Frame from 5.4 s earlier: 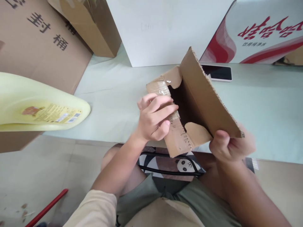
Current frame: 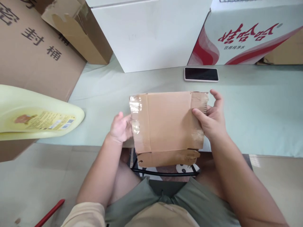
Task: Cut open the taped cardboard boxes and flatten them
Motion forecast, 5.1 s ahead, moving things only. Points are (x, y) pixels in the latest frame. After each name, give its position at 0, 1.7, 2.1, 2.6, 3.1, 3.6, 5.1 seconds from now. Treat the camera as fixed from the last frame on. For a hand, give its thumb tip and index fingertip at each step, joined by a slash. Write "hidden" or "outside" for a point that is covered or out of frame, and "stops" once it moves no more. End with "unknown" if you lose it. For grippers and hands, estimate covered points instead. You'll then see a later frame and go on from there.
small taped cardboard box: (168, 126) hidden hidden (247, 54) stops
small taped cardboard box: (80, 32) (80, 32) (80, 32) (80, 32) (80, 32) (36, 57) (142, 111)
left hand: (134, 121)/(145, 114) (143, 103)/(148, 105) (139, 105)/(149, 108) (134, 106)/(150, 109) (109, 101)/(123, 104) (96, 101)/(108, 102) (127, 96)/(125, 85)

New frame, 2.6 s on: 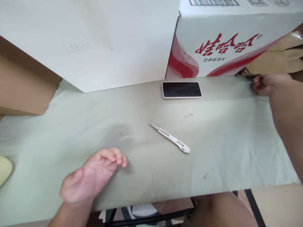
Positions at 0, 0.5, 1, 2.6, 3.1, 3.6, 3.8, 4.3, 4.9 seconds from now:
small taped cardboard box: (24, 82) (24, 82) (14, 77) (140, 147) (131, 139) (137, 111) (149, 127) (138, 149) (139, 149)
left hand: (74, 174)/(113, 163) (24, 173)/(67, 160) outside/(35, 163) (50, 169)/(58, 134) (29, 157)/(52, 138) (52, 146)/(93, 144) (90, 164)/(108, 171) (32, 205)/(38, 148) (55, 195)/(81, 153)
right hand: (258, 59)/(248, 62) (166, 112)/(178, 119) outside outside/(137, 198) (167, 183)/(163, 146) (149, 212)/(150, 152) (164, 194)/(154, 149) (137, 216)/(124, 190) (140, 219)/(129, 185)

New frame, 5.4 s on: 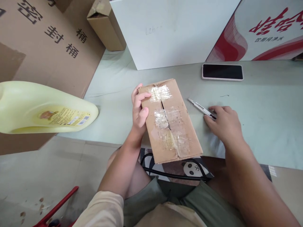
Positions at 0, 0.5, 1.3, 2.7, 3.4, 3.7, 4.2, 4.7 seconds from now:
white utility knife: (203, 109) (232, 97) (224, 125) (230, 130) (237, 131) (249, 137) (222, 105) (225, 96)
small taped cardboard box: (170, 121) (187, 134) (194, 137) (194, 137) (194, 136) (195, 137) (195, 137) (198, 138)
left hand: (147, 109)/(150, 98) (165, 121)/(167, 105) (171, 122)/(173, 107) (169, 124)/(173, 108) (168, 123)/(173, 108) (168, 122)/(173, 107) (169, 123)/(173, 107) (174, 126)/(171, 100)
right hand: (206, 115)/(208, 109) (227, 109)/(232, 98) (210, 129)/(207, 121) (217, 135)/(209, 125) (223, 136)/(215, 127) (237, 138)/(228, 129) (208, 115)/(211, 106) (223, 119)/(217, 100)

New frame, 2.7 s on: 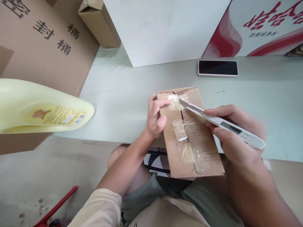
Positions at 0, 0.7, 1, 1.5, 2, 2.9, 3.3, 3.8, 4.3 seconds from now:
white utility knife: (223, 124) (229, 125) (240, 130) (217, 101) (219, 91) stops
small taped cardboard box: (189, 132) (189, 132) (190, 133) (190, 132) (193, 133) (190, 124) (187, 114) (178, 102) (168, 80)
left hand: (165, 121)/(169, 104) (164, 119)/(168, 104) (163, 119)/(169, 104) (164, 119)/(169, 104) (170, 122)/(166, 97) (186, 161)/(181, 117) (180, 155)/(179, 115) (152, 110)/(154, 109) (138, 96)/(140, 98)
right hand: (211, 129)/(203, 120) (217, 130)/(209, 122) (229, 132)/(221, 124) (204, 111)/(207, 102) (217, 114)/(212, 95) (196, 128)/(186, 122) (196, 126)/(189, 111) (214, 131)/(210, 110) (196, 116)/(193, 103)

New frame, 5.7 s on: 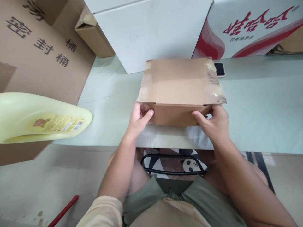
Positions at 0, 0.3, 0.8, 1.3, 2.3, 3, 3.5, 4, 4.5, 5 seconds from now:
small taped cardboard box: (181, 91) (181, 93) (172, 112) (174, 119) (178, 125) (166, 93) (223, 58) outside (285, 30) (285, 30)
left hand: (155, 110)/(148, 101) (138, 111)/(145, 105) unknown
right hand: (190, 110)/(201, 112) (209, 102)/(205, 103) (210, 111)/(197, 100) (242, 103)/(207, 117) (202, 104)/(216, 89) (191, 116)/(192, 118) unknown

